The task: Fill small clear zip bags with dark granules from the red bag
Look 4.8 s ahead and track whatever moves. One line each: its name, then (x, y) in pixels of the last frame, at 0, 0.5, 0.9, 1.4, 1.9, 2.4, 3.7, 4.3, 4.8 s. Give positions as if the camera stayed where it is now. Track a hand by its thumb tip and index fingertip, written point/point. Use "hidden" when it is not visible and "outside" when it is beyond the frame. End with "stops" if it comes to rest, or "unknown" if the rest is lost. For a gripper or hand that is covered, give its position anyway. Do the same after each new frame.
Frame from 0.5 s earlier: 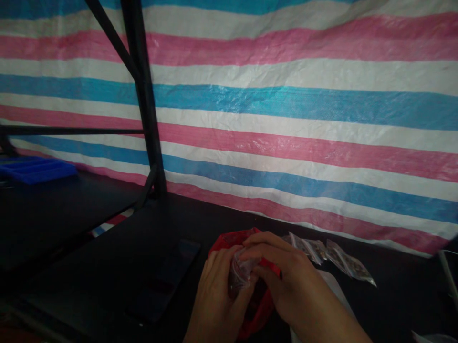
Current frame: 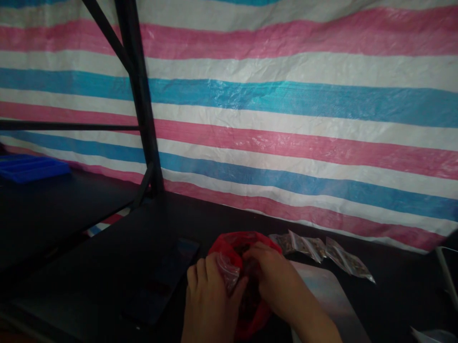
red plastic bag of granules: (245, 279) (243, 280) (239, 277) (236, 280) (243, 270) (243, 270) (238, 271) (236, 265) (237, 261)
small clear zip bag: (228, 272) (208, 268) (197, 261) (191, 260) (234, 280) (226, 277) (202, 267) (199, 265) (198, 267)
small clear measuring cup: (250, 266) (247, 269) (244, 272) (244, 263) (251, 271) (230, 270) (251, 248) (261, 246) (262, 249)
left hand: (230, 271)/(220, 261) (221, 267)/(217, 258) (218, 255)/(211, 252) (214, 254)/(195, 241) (239, 266)/(239, 270) (235, 266)/(235, 267) (213, 258)/(210, 264) (206, 254)/(205, 261) (209, 255)/(207, 261)
right hand: (265, 274)/(240, 260) (261, 291)/(237, 272) (248, 288)/(231, 268) (254, 278)/(240, 256) (259, 283)/(237, 268) (245, 279)/(209, 271) (266, 262)/(243, 242) (270, 247)/(254, 230) (268, 252)/(240, 238)

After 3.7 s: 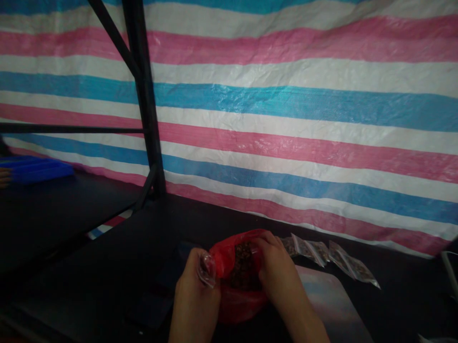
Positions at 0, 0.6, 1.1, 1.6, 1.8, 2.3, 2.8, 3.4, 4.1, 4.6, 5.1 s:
red plastic bag of granules: (242, 274) (240, 268) (241, 264) (243, 267) (241, 266) (244, 273) (246, 270) (245, 269) (248, 263) stops
small clear zip bag: (206, 271) (203, 268) (202, 270) (202, 272) (206, 270) (213, 271) (209, 268) (207, 265) (219, 271) stops
small clear measuring cup: (254, 252) (264, 249) (266, 252) (271, 253) (267, 241) (263, 274) (247, 270) (243, 271) (247, 258) (234, 271) (230, 268)
left hand: (217, 262)/(214, 267) (210, 257)/(209, 264) (213, 258)/(211, 265) (212, 259)/(210, 267) (218, 258)/(212, 268) (225, 264)/(219, 269) (228, 265)/(219, 268) (231, 261)/(224, 252) (231, 261)/(228, 257) (230, 265)/(230, 267) (231, 270)/(232, 262)
right hand: (269, 265)/(246, 245) (273, 250)/(257, 233) (272, 255)/(244, 241) (278, 256)/(253, 243) (271, 249)/(248, 234) (278, 280)/(254, 264) (256, 280)/(240, 262) (252, 281)/(237, 265) (251, 266)/(239, 250) (243, 280)/(221, 266) (242, 277)/(217, 264)

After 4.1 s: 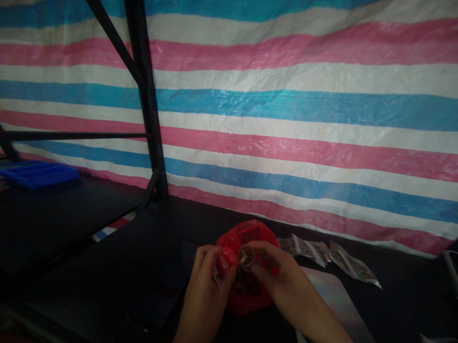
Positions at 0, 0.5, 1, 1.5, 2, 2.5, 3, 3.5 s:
small clear zip bag: (220, 272) (226, 275) (224, 273) (220, 271) (212, 266) (225, 271) (304, 301) (324, 301)
small clear measuring cup: (248, 258) (235, 271) (232, 268) (233, 260) (250, 260) (256, 264) (264, 270) (275, 278)
left hand: (232, 261)/(229, 258) (231, 265)/(232, 267) (232, 271)/(233, 263) (233, 259)/(230, 254) (226, 257)/(213, 247) (217, 284)/(226, 247) (279, 270)/(282, 264) (318, 293)/(308, 275)
right hand: (251, 266)/(240, 251) (244, 280)/(222, 266) (243, 277)/(219, 264) (240, 265)/(221, 255) (255, 266)/(245, 250) (241, 303)/(232, 285) (316, 282)/(294, 282) (333, 278)/(328, 292)

